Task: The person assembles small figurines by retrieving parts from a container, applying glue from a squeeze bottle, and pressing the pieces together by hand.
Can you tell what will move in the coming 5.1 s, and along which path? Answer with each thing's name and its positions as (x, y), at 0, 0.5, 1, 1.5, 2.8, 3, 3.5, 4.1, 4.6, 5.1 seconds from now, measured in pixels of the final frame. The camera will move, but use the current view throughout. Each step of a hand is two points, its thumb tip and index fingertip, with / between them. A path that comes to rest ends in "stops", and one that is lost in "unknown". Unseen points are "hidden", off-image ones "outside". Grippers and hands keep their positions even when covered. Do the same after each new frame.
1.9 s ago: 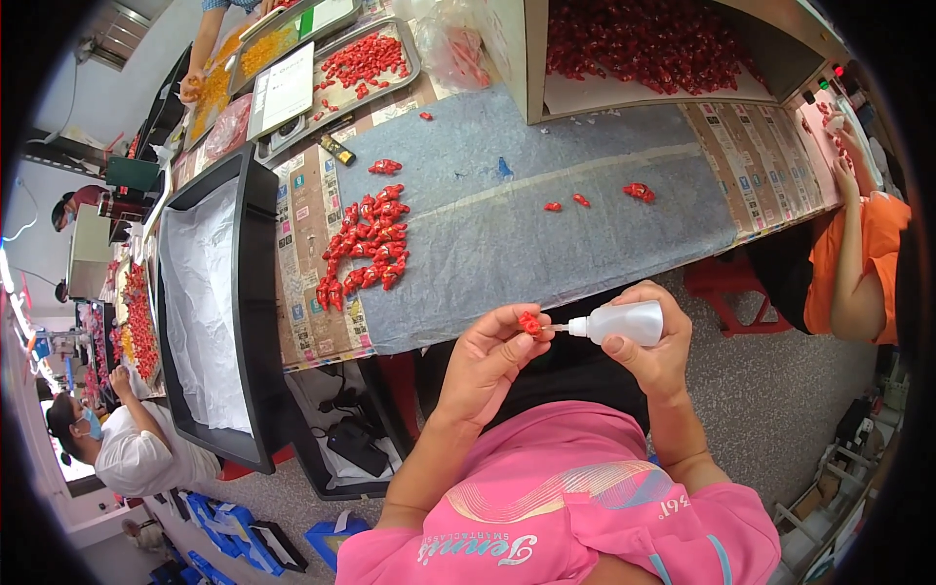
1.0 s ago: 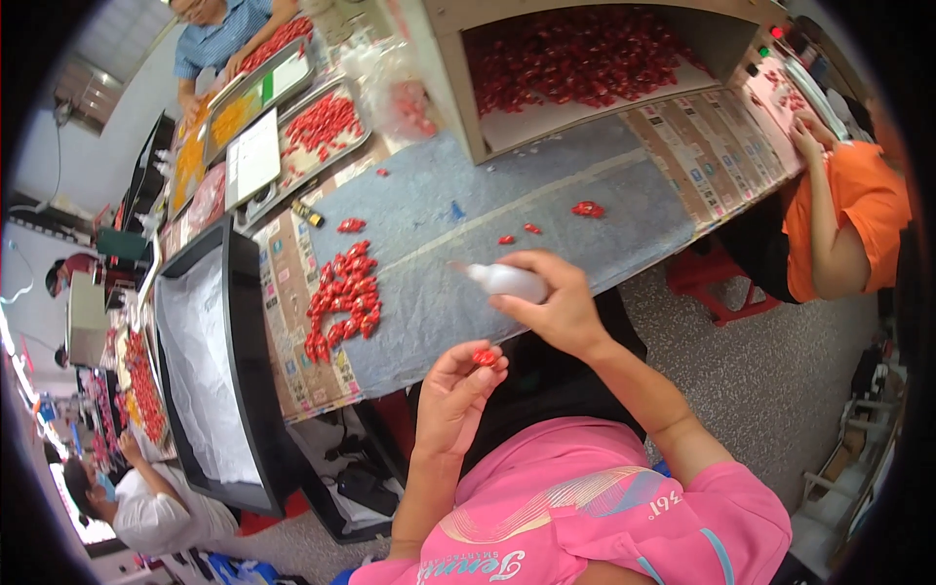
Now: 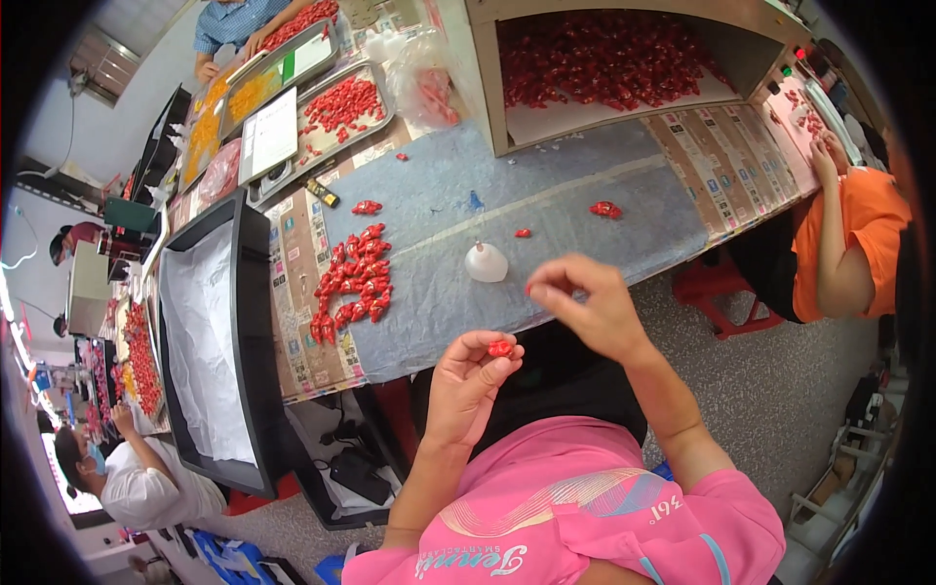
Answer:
red figurine: (500, 348) (515, 357) (526, 359) (532, 365) (535, 363) (535, 364) (529, 367) (529, 363) (535, 369) (536, 367)
small red figurine part: (529, 290) (526, 351) (534, 356) (538, 362) (547, 364) stops
left hand: (504, 362)/(495, 338) (523, 368)/(507, 351) (527, 363)/(515, 357) (525, 371)/(523, 370) (528, 372)/(514, 356) (527, 373)/(514, 358) (524, 379)/(512, 365) (521, 374)/(509, 359) (526, 380)/(515, 367) (527, 376)/(518, 364)
right hand: (542, 292)/(541, 281) (535, 357)/(533, 343) (545, 359)/(540, 346) (548, 362)/(544, 352) (557, 366)/(555, 357) (556, 366)/(555, 356) (551, 371)/(552, 360) unknown

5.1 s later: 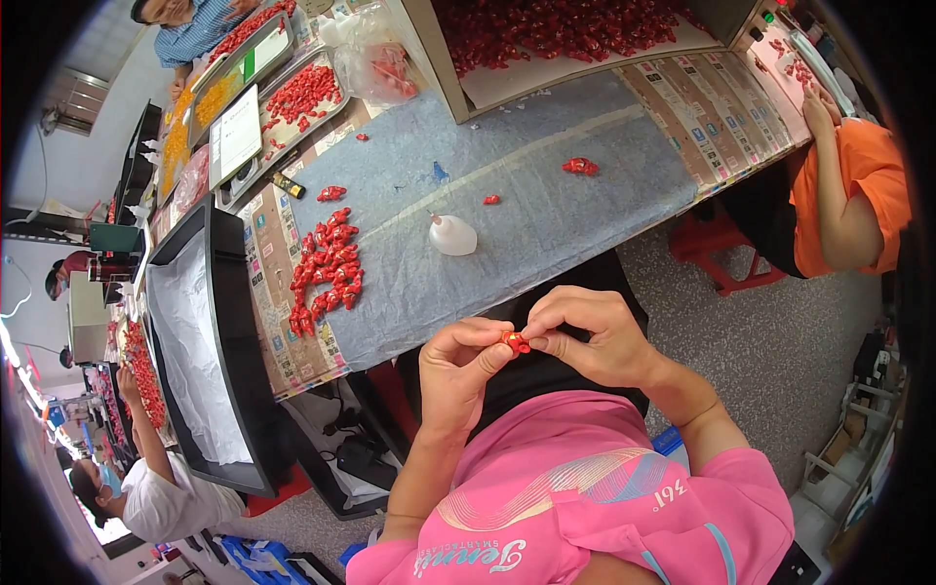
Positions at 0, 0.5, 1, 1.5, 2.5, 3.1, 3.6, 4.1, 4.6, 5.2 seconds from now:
red figurine: (515, 342) (512, 340) (498, 339) (496, 345) (506, 328) (519, 338) (525, 344) stops
small red figurine part: (525, 341) (529, 338) (539, 251) (535, 214) stops
small red figurine part: hidden hidden hidden hidden (525, 318) (532, 333) (534, 344) stops
left hand: (508, 352)/(496, 340) (500, 348)/(494, 330) (489, 345)/(481, 327) (484, 351)/(479, 335) (496, 336)/(488, 319) (513, 350)/(502, 330) (519, 355)/(508, 338) (523, 359)/(513, 343) (517, 353)/(510, 332) (518, 359)/(509, 340)
right hand: (537, 343)/(535, 333) (541, 343)/(537, 328) (555, 267)/(553, 257) (535, 110)/(528, 102) (540, 319)/(528, 306) (542, 333)/(535, 321) (544, 345)/(540, 333) (550, 350)/(544, 340) (549, 345)/(541, 331) (550, 348)/(546, 337)

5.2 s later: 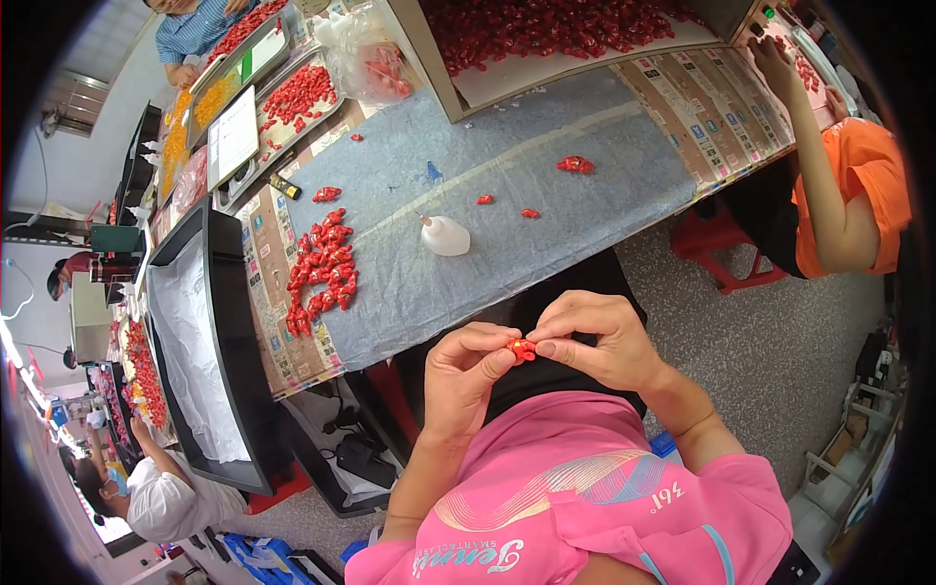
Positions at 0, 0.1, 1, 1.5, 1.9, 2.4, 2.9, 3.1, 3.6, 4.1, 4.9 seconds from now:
red figurine: (521, 350) (521, 354) (506, 354) (517, 355) (518, 345) (524, 348) (427, 303) (390, 291) (369, 274) stops
red figurine: (575, 165) (575, 165) (575, 165) (575, 165) (575, 165) (575, 165) (575, 165) (575, 165) (577, 167) (528, 297) (531, 328)
left hand: (511, 360)/(502, 341) (512, 363)/(502, 347) (507, 370)/(491, 348) (515, 368)/(502, 354) (506, 352)/(500, 333) (512, 354)/(506, 337) (425, 318)/(413, 300) (389, 302)/(380, 289) (372, 298)/(362, 284) (524, 318)/(511, 290) (521, 336)/(515, 315)
right hand: (543, 350)/(539, 338) (543, 353)/(539, 342) (535, 364)/(529, 345) (538, 359)/(538, 346) (548, 350)/(539, 329) (546, 349)/(539, 334) (580, 257)/(576, 239) (607, 203)/(605, 185) (587, 183)/(580, 154) (544, 313)/(531, 264) (555, 332)/(546, 314)

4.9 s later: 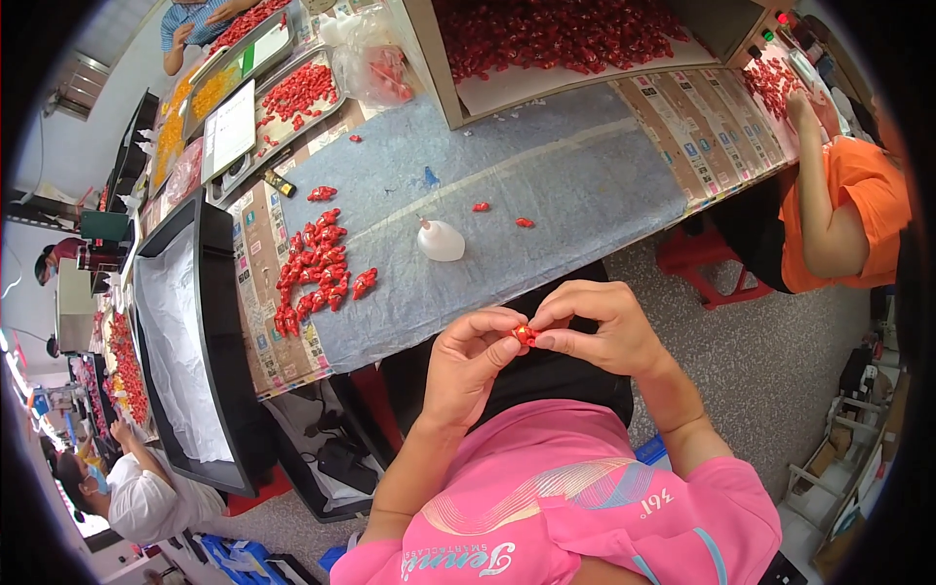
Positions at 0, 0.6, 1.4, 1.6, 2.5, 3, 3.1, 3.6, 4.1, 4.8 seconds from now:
left hand: (513, 342)/(507, 322) (510, 349)/(510, 330) (513, 356)/(501, 339) (518, 356)/(506, 340) (511, 350)/(511, 337) (506, 337)/(508, 324) (505, 332)/(501, 316) (525, 354)/(525, 335) (528, 366)/(521, 343) (516, 354)/(526, 329)
right hand: (547, 340)/(539, 322) (542, 349)/(540, 335) (543, 343)/(549, 325) (545, 338)/(547, 338) (540, 351)/(536, 343) (535, 361)/(533, 350) (530, 364)/(532, 349) (539, 350)/(528, 326) (540, 353)/(537, 339) (548, 337)/(543, 339)

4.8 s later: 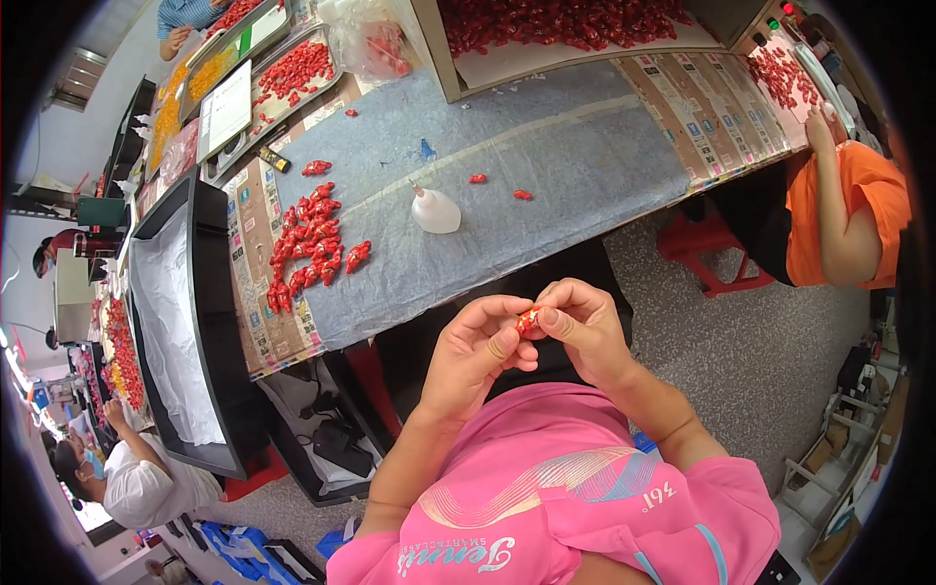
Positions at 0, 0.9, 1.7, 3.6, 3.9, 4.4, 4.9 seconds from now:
red figurine: (528, 319) (527, 323) (521, 334) (513, 331) (517, 329) (524, 339) (507, 327)
left hand: (513, 329)/(523, 304) (530, 346)/(525, 311) (524, 349)/(520, 316) (510, 344)/(517, 318) (509, 343)/(517, 316) (520, 348)/(525, 322) (505, 335)/(506, 317)
right hand: (546, 312)/(541, 314) (542, 304)/(518, 294) (532, 306)/(505, 308) (534, 331)/(535, 318) (538, 320)/(534, 312) (542, 313)/(524, 314) (524, 329)/(505, 337)

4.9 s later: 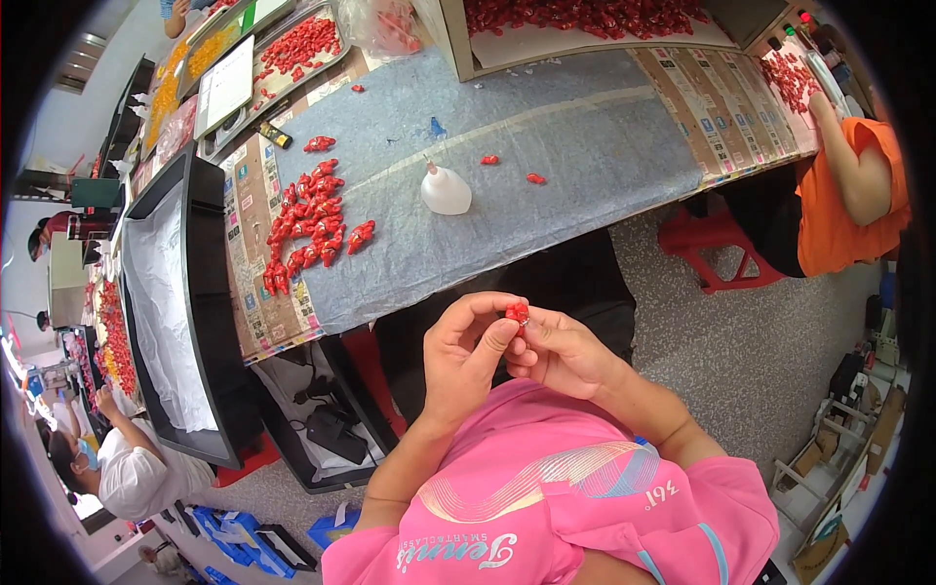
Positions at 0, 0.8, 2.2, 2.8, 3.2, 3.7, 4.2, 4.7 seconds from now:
red figurine: (518, 314) (521, 322) (333, 250) stops
red figurine: hidden hidden hidden hidden hidden (543, 184) (480, 290) (420, 263)
left hand: (514, 323)/(515, 304) (521, 332)/(514, 309) (348, 231)/(338, 223) (393, 261)/(388, 252) (384, 261)/(380, 253) (422, 281)/(414, 274) (484, 299)/(480, 279) (420, 274)/(419, 250)
right hand: (532, 317)/(513, 325) (532, 328)/(532, 313) (564, 249)/(563, 237) (552, 76)/(544, 59) (529, 27)/(520, 8) (550, 195)/(555, 171) (507, 269)/(516, 234) (457, 220)/(452, 169)

